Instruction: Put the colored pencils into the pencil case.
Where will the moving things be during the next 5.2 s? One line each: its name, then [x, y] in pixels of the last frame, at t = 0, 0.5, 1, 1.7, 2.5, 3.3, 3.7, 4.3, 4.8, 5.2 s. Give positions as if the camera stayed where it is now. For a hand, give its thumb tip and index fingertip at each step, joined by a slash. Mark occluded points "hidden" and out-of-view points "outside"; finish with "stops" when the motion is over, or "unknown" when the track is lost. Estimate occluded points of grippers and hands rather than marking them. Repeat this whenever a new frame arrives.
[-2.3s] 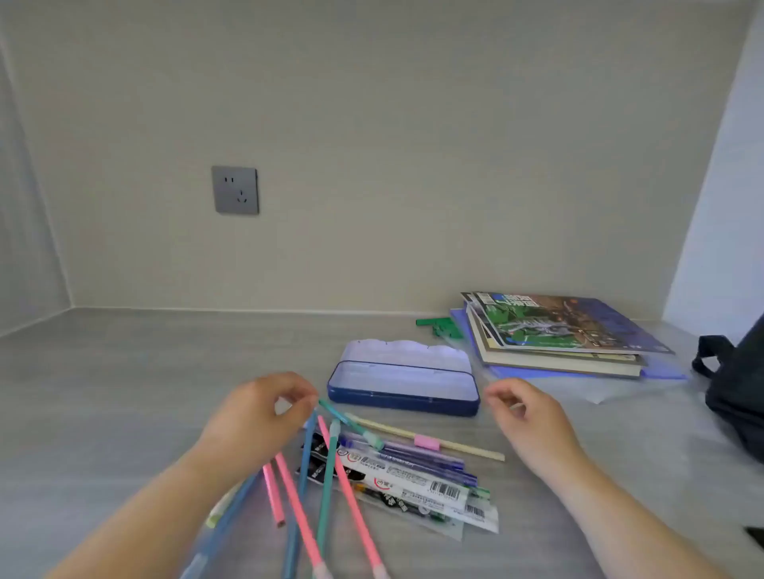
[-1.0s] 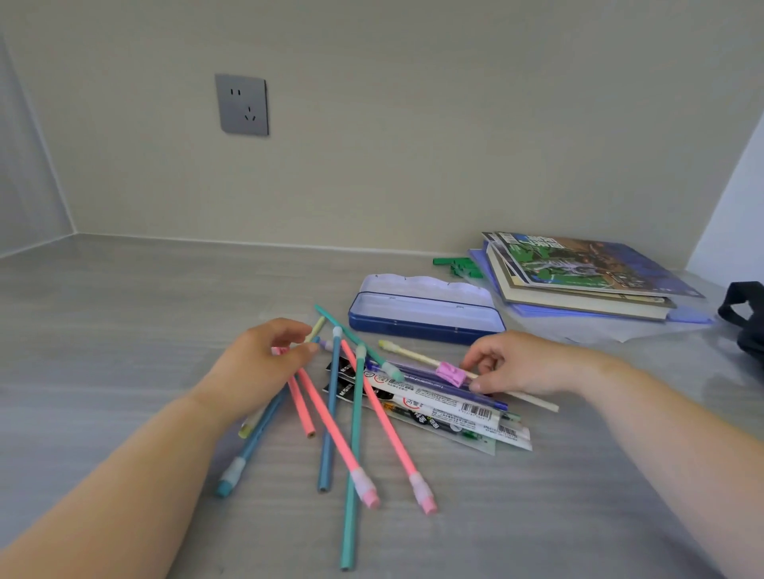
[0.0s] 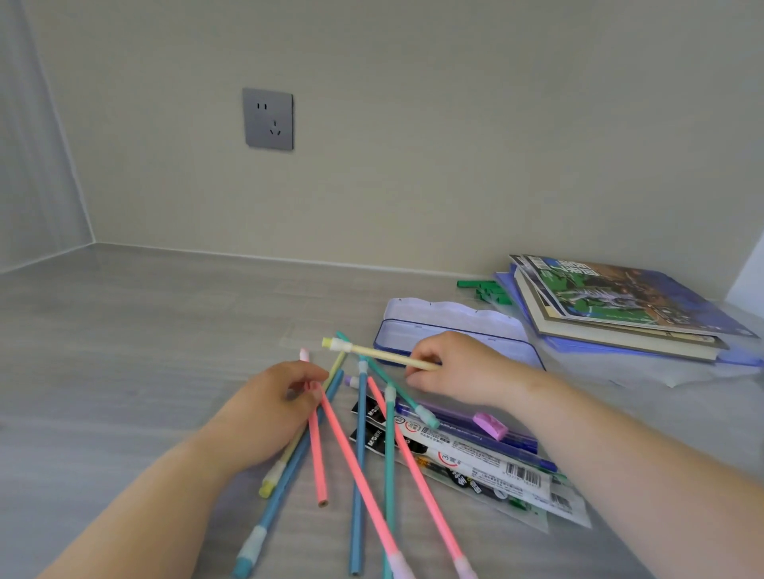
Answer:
yellow pencil: [412, 362] [399, 377] [441, 213] [439, 339] [448, 360] stops
green pencil: [389, 382] [394, 376] [449, 233] [429, 346] hidden hidden hidden hidden hidden hidden
blue and green pencil pair: [375, 472] [375, 472] [375, 472] [375, 472] [375, 472] [375, 472] [375, 472] [379, 468] [458, 322] [463, 284]
pink pencil: [314, 430] [289, 433] [289, 439] [309, 435] [309, 435] [317, 422] [327, 432] [310, 420] [318, 420] [311, 415]
left hand: [316, 375]/[331, 363] [296, 374]/[319, 377] [297, 365]/[319, 354] [386, 333]/[390, 335] [381, 343]/[385, 343] [294, 359]/[303, 344] [306, 370]/[316, 358] [311, 404]/[312, 390] [323, 382]/[324, 344] [372, 337]/[383, 315]
right hand: [402, 375]/[398, 380] [402, 381]/[382, 387] [428, 233]/[441, 247] [429, 348]/[442, 350] [455, 361]/[443, 364] [368, 449]/[422, 450] [372, 425]/[425, 443] [348, 447]/[380, 437] [429, 291]/[449, 313] [446, 279]/[455, 287]

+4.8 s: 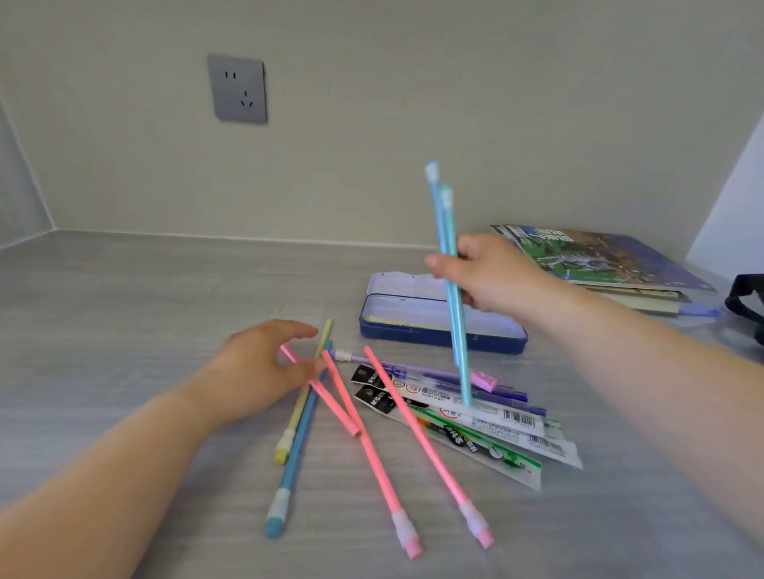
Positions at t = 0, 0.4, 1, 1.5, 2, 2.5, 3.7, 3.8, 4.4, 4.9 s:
blue and green pencil pair: [452, 286] [452, 255] [436, 317] [433, 319] stops
pair of pink pencils: [398, 444] [398, 444] [398, 444] [398, 444] [390, 446] [408, 392] [429, 235] [420, 252] [425, 316] [433, 321]
pink pencil: [320, 389] [313, 385] [313, 385] [313, 385] [313, 385] [313, 385] [429, 234] [420, 252] [420, 320] [431, 323]
left hand: [322, 353]/[320, 317] [365, 308]/[374, 287] [361, 312]/[374, 297] [357, 314]/[370, 300] [315, 299]/[331, 290] [240, 314]/[256, 303] [327, 297]/[339, 287] [354, 295]/[359, 277] [375, 317]/[384, 283] [397, 299]/[392, 279]
right hand: [423, 258]/[444, 277] [436, 247]/[445, 254] [441, 320]/[463, 322] [436, 315]/[438, 313] [410, 425]/[383, 439] [389, 354]/[382, 375] [405, 224]/[398, 230] [402, 251]/[398, 256] [416, 319]/[410, 300] [449, 316]/[437, 317]

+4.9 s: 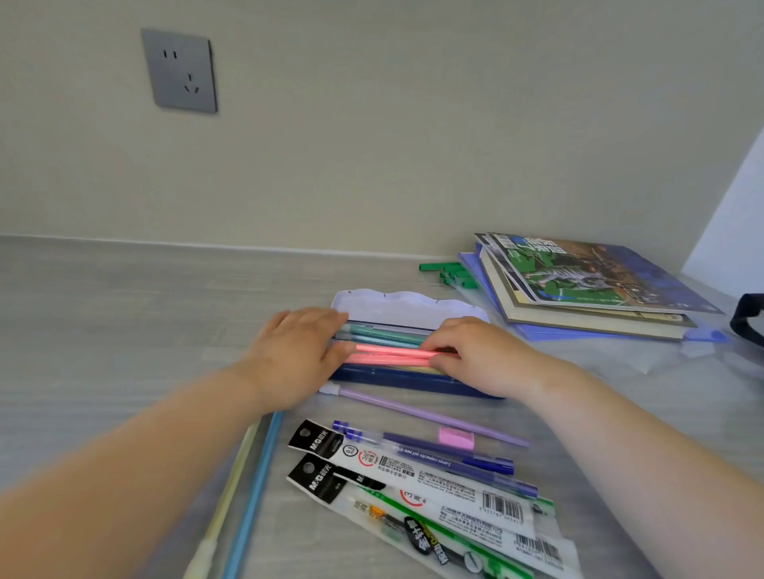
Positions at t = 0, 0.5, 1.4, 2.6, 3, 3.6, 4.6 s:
yellow and blue pencil pair: [248, 472] [248, 472] [248, 472] [264, 480] [258, 429] [302, 289] [362, 243]
purple pencil: [420, 413] [420, 413] [420, 413] [420, 413] [420, 413] [438, 405] [380, 258]
left hand: [358, 332]/[356, 302] [377, 335]/[386, 316] [344, 323]/[349, 318] [272, 512]/[292, 481] [282, 456]/[268, 488] [339, 303]/[335, 337] [394, 210]/[407, 245]
right hand: [422, 351]/[408, 349] [446, 340]/[430, 331] [442, 344]/[434, 320] [496, 394]/[500, 332] [503, 367]/[505, 359] [507, 419]/[530, 433] [547, 344]/[534, 330]

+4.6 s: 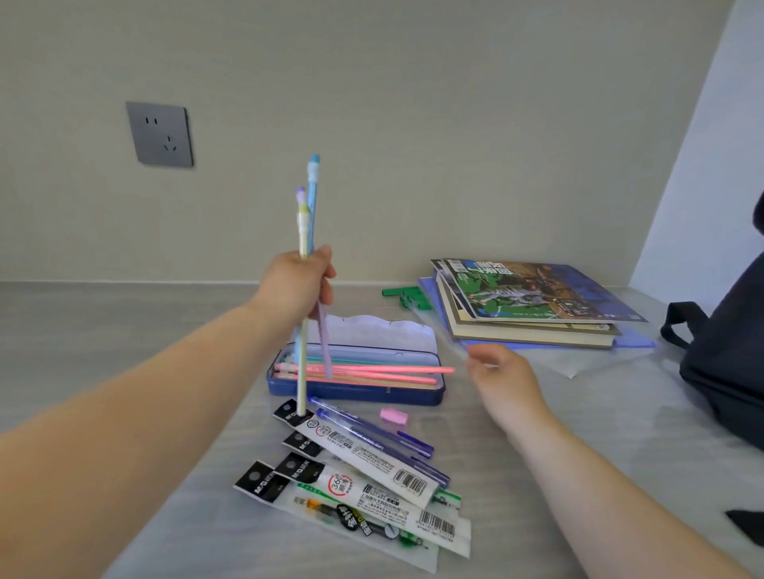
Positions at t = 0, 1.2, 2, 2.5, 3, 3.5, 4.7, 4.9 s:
yellow and blue pencil pair: [304, 275] [299, 340] [265, 323] [272, 320] [334, 351] [374, 360] [355, 365] [355, 365]
purple pencil: [315, 286] [310, 337] [280, 317] [284, 315] [350, 350] [382, 361] [348, 359] [348, 359]
left hand: [324, 247]/[331, 275] [323, 370]/[318, 365] [293, 332]/[285, 343] [298, 325]/[279, 339] [367, 363]/[345, 358] [399, 370]/[386, 364] [266, 341]/[265, 333] [276, 349]/[274, 328]
right hand: [469, 353]/[462, 342] [437, 352]/[431, 337] [440, 345]/[442, 338] [418, 355]/[415, 353] [479, 340]/[466, 330] [461, 342]/[453, 330] [440, 351]/[435, 339] [439, 354]/[434, 338]

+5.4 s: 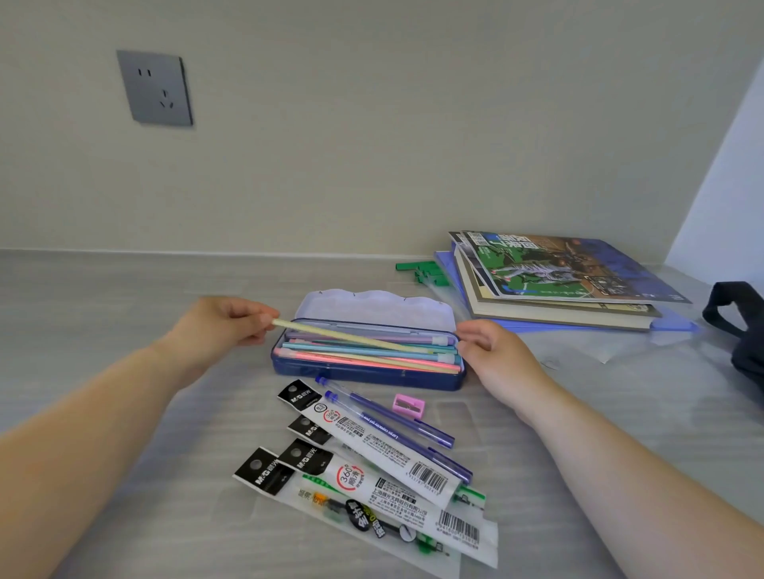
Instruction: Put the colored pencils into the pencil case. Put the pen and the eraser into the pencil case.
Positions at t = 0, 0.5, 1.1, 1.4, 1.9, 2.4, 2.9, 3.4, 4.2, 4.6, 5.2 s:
blue tin pencil case: [370, 347] [370, 347] [372, 349] [351, 353] stops
yellow and blue pencil pair: [364, 344] [374, 349] [350, 361] stops
pair of blue pens: [392, 424] [392, 424] [392, 424] [392, 424] [380, 421] [389, 422] [405, 333] [344, 354] stops
small pink sharpener: [408, 406] [408, 406] [408, 406] [408, 406] [408, 406] [408, 406] [408, 406] [408, 406] [406, 407] [435, 332] [422, 348]
left hand: [267, 316]/[282, 313] [305, 328]/[311, 328] [304, 329]/[308, 300] [279, 341]/[283, 314] [277, 344]/[282, 320] [278, 346]/[282, 316] [280, 345]/[285, 312] [286, 338]/[292, 303] [288, 351]/[293, 310] stops
right hand: [460, 337]/[453, 321] [458, 333]/[452, 319] [452, 339]/[447, 316] [418, 354]/[417, 317] [410, 448]/[399, 416] [423, 447]/[421, 425] [438, 343]/[438, 360] [365, 355]/[370, 333] [405, 406]/[391, 398] [439, 327]/[435, 323] [425, 335]/[425, 313]

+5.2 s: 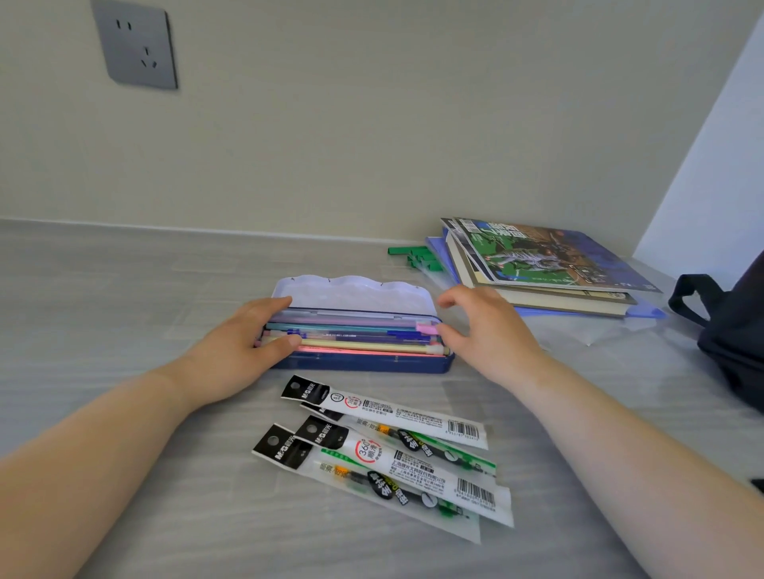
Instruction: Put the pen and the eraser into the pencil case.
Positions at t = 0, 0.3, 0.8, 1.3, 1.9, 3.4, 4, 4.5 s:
pen refill packets: [387, 454] [387, 454] [382, 414] [376, 309] [350, 333] [367, 330] [354, 340] hidden
left hand: [297, 329]/[296, 286] [308, 315]/[313, 282] [259, 358]/[273, 319] [264, 353]/[274, 317] [266, 368]/[275, 308] [320, 326]/[313, 348] [303, 321]/[285, 278] [346, 288]/[344, 261]
right hand: [431, 317]/[431, 296] [412, 427]/[398, 369] [415, 439]/[386, 396] [408, 313]/[376, 293] [345, 334]/[335, 309] [371, 263]/[373, 270] [390, 309]/[377, 296] [377, 290]/[382, 256]

